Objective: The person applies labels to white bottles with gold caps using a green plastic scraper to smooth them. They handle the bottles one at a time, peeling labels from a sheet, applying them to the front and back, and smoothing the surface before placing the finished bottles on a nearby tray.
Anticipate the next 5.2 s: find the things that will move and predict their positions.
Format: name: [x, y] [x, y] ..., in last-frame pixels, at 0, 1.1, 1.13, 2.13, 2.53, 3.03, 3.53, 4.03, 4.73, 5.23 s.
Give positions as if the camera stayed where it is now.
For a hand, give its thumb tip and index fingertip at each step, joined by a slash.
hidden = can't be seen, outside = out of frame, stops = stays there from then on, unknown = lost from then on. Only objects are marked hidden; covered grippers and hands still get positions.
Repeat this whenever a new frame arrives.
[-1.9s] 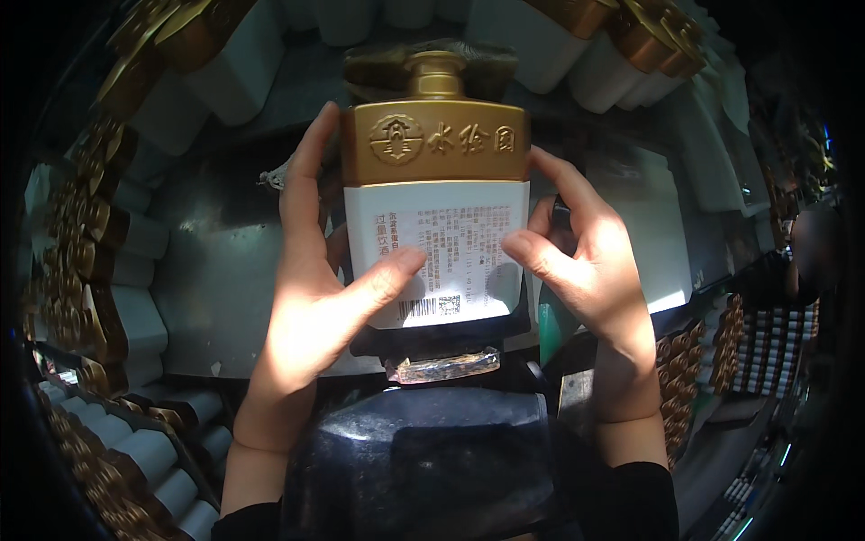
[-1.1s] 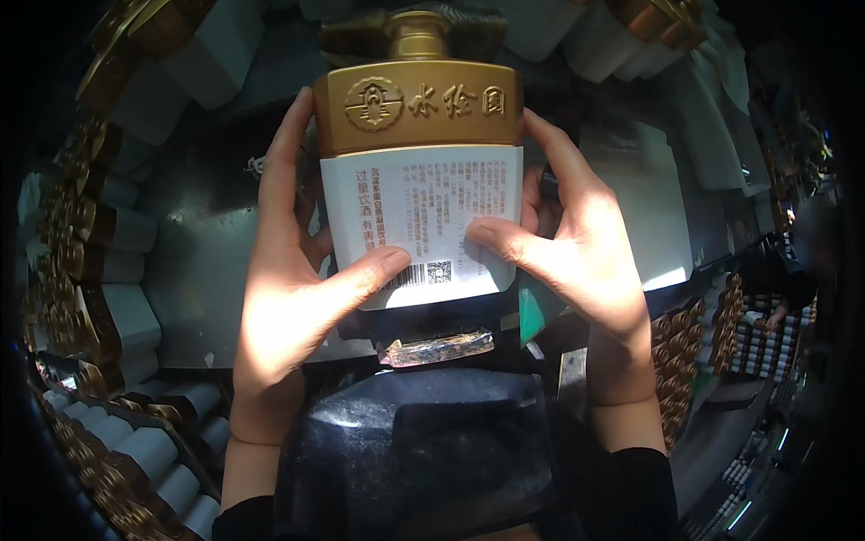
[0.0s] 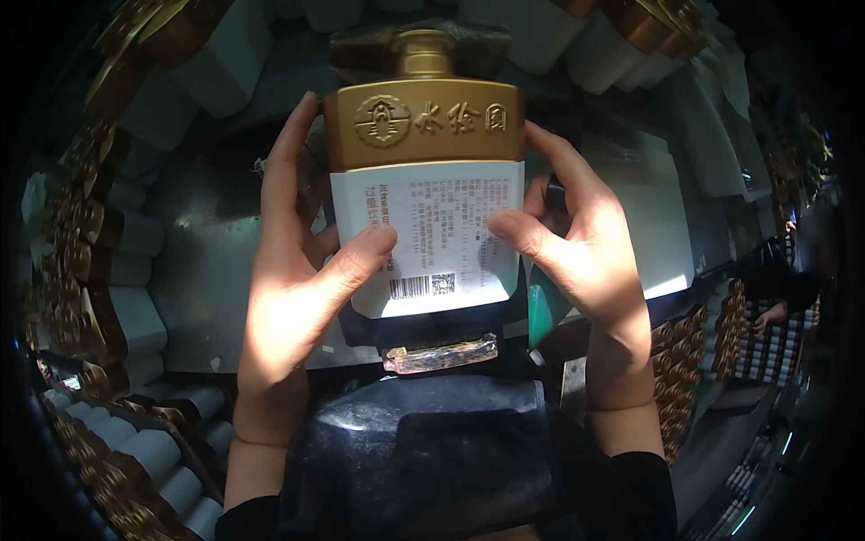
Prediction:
green plastic scraper: [538, 314] [547, 314] [546, 314] [625, 196] [514, 167] [506, 343] [538, 295] [388, 221] [481, 358] [342, 177]
back label with barcode: [435, 235] [437, 231] [438, 231] [439, 237] [429, 237] [434, 237] [425, 241] [402, 273] [402, 273] hidden
left hand: [394, 234]/[310, 104] [391, 254]/[311, 109] [397, 262]/[313, 113] [434, 306]/[335, 142] [422, 293]/[330, 148] [411, 289]/[330, 156] [380, 271]/[327, 161] [312, 252]/[311, 178] [312, 238]/[319, 172] [248, 250]/[262, 191]
right hand: [489, 224]/[514, 136] [498, 219]/[517, 142] [498, 224]/[517, 143] [648, 110]/[601, 116] [525, 217]/[531, 162] [526, 335]/[525, 332] [538, 297]/[548, 296] [436, 238]/[402, 222] [513, 327]/[501, 322] [376, 302]/[371, 288]

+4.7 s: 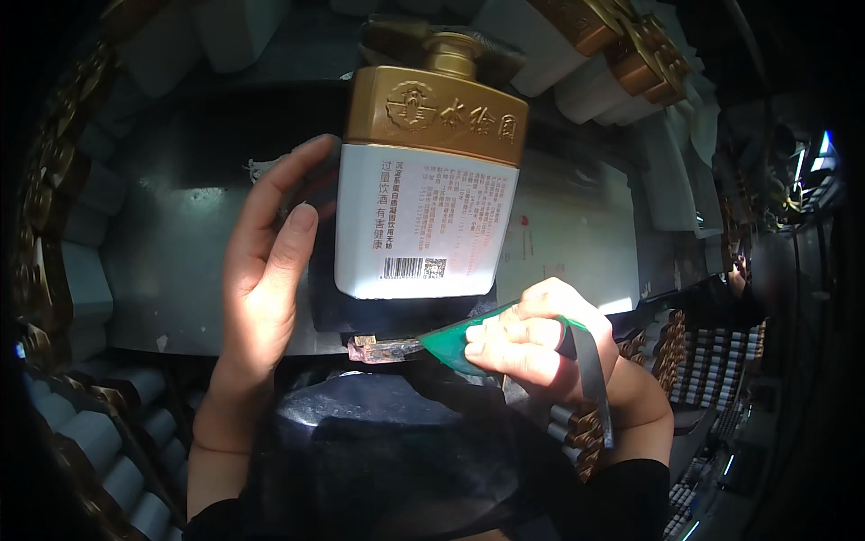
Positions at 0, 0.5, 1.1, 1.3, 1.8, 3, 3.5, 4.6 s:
white bottle with gold top: [432, 173] [432, 173] [411, 156] [405, 153] [435, 165] stops
green plastic scraper: [464, 344] [365, 143] [586, 303] [573, 296] [533, 272] [566, 276] [578, 282] [585, 251]
front label with red logo: hidden hidden hidden [527, 227] [523, 195] [548, 203] [556, 218] [573, 190]
left hand: [311, 204]/[322, 141] [237, 207]/[254, 151] [392, 271]/[458, 209] [388, 270]/[452, 208] [260, 202]/[261, 150] [231, 219]/[242, 175] [235, 233]/[249, 191] [391, 244]/[416, 170]
right hand: [492, 316]/[488, 308] [374, 275]/[373, 259] [589, 222]/[548, 223] [573, 240]/[557, 232] [523, 226]/[512, 200] [555, 225]/[544, 207] [568, 235]/[559, 215] [584, 201]/[589, 202]

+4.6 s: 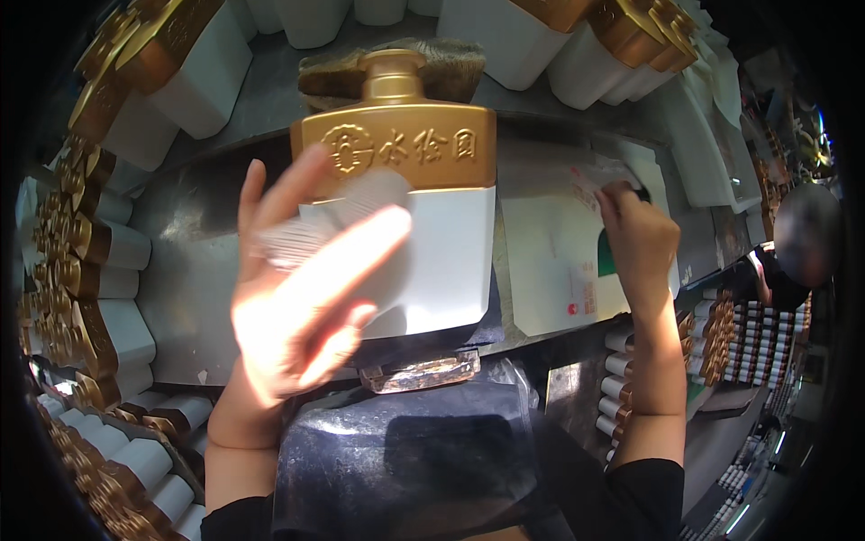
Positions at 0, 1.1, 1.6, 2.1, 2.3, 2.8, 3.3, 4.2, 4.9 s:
green plastic scraper: [607, 252] [496, 349] [500, 347] [502, 348] [507, 349] [497, 341] [509, 348] [442, 447] [442, 451]
front label with red logo: [587, 187] [409, 262] [406, 259] [406, 260] [408, 260] [404, 259] [403, 259] [403, 254] [405, 250]
left hand: [367, 296]/[372, 224] [383, 244]/[298, 128] [391, 280]/[293, 135] [392, 278]/[297, 141] [376, 277]/[285, 142] [382, 279]/[292, 140] [377, 285]/[297, 145] [341, 281]/[389, 235] [354, 262]/[413, 239]
right hand: [601, 197]/[607, 197] [449, 267]/[497, 159] [455, 269]/[494, 160] [454, 275]/[493, 157] [461, 273]/[495, 159] [454, 264]/[491, 161] [455, 269]/[494, 166] [435, 367]/[405, 342] [428, 373]/[404, 338]

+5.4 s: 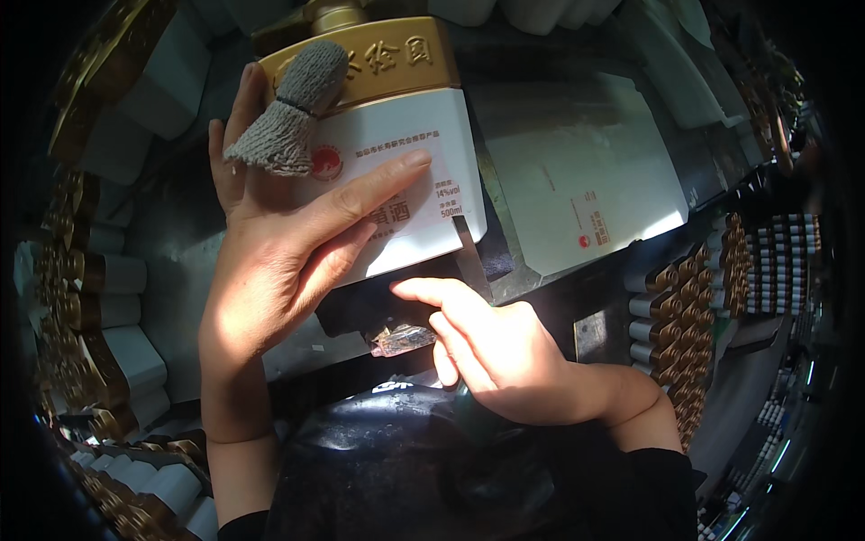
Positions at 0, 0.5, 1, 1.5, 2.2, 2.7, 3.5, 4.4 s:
green plastic scraper: [476, 417] [478, 418] [493, 421] [539, 289] [590, 206] [365, 106] [482, 308] hidden
left hand: [338, 218]/[396, 177] [334, 219]/[387, 178] [318, 215]/[322, 133] [348, 242]/[254, 124] [355, 242]/[262, 127] [338, 261]/[272, 146] [262, 241]/[265, 189] [234, 248]/[238, 206]
right hand: [448, 325]/[411, 294] [447, 324]/[410, 293] [458, 349]/[423, 309] [453, 197]/[485, 182] [526, 96]/[524, 124] [385, 171]/[337, 116] [522, 274]/[510, 266] [327, 307]/[345, 300]

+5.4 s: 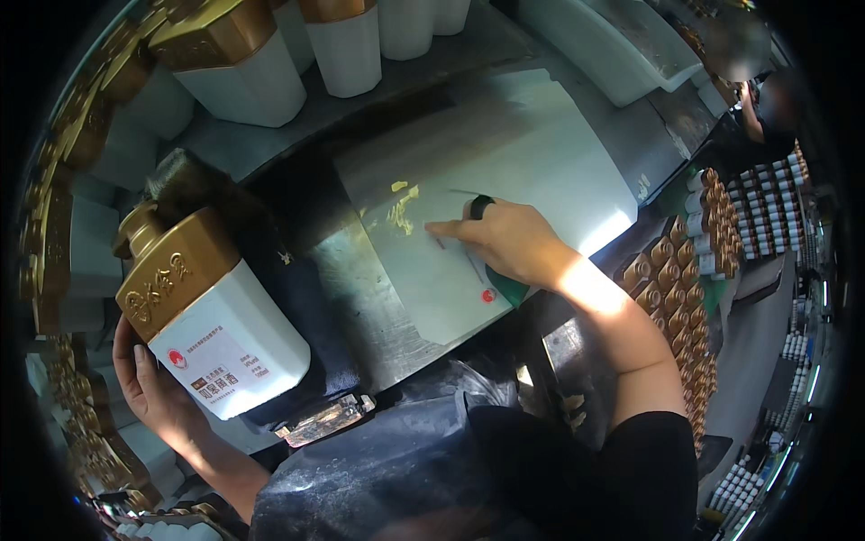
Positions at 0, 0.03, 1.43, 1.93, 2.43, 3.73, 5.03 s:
green plastic scraper: [508, 285] [507, 283] [598, 320] [610, 307] [234, 311] [272, 275] [361, 309]
small neck label: [437, 238] [437, 239] [577, 250] [595, 260] [139, 241] [171, 230] [150, 233]
left hand: [135, 349]/[128, 316] [133, 348]/[125, 316] [97, 351]/[85, 315] [111, 341]/[101, 309] [95, 271]/[153, 239] [156, 250]/[146, 250] [136, 287]/[139, 251]
right hand: [474, 236]/[445, 225] [472, 238]/[436, 225] [600, 267]/[597, 253] [611, 261]/[614, 263] [142, 241]/[163, 226] [181, 223]/[203, 209] [299, 209]/[296, 201]

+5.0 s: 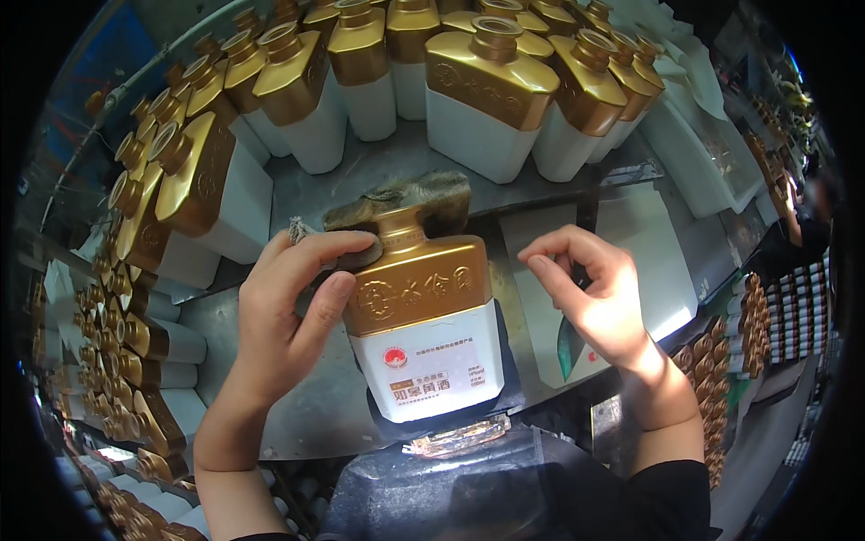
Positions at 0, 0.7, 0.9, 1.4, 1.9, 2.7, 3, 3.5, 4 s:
white bottle with gold top: [423, 322] [423, 322] [423, 322] [423, 322] [423, 322] [417, 321] [424, 365] [440, 451] [435, 398]
green plastic scraper: [566, 345] [602, 375] [604, 377] [618, 343] [536, 217] [536, 247] [582, 312] [619, 441] [622, 369]
front label with red logo: [432, 371] [432, 371] [432, 371] [432, 371] [432, 371] [428, 371] [437, 418] [450, 495] [449, 458]
small neck label: [400, 237] [400, 237] [400, 237] [400, 237] [400, 237] [392, 235] [406, 321] [442, 482] [423, 360]
left hand: [352, 275]/[360, 241] [323, 269]/[341, 242] [350, 277]/[356, 235] [317, 268]/[351, 239] [202, 351]/[234, 304] [344, 241]/[357, 206] [346, 281]/[369, 241] [341, 390]/[370, 338] [334, 386]/[350, 339]
right hand: [536, 263]/[529, 255] [583, 306]/[577, 304] [584, 305]/[578, 304] [589, 265]/[581, 263] [420, 169]/[416, 170] [421, 212]/[407, 204] [444, 288]/[421, 263] [471, 415]/[447, 407] [483, 326]/[453, 297]

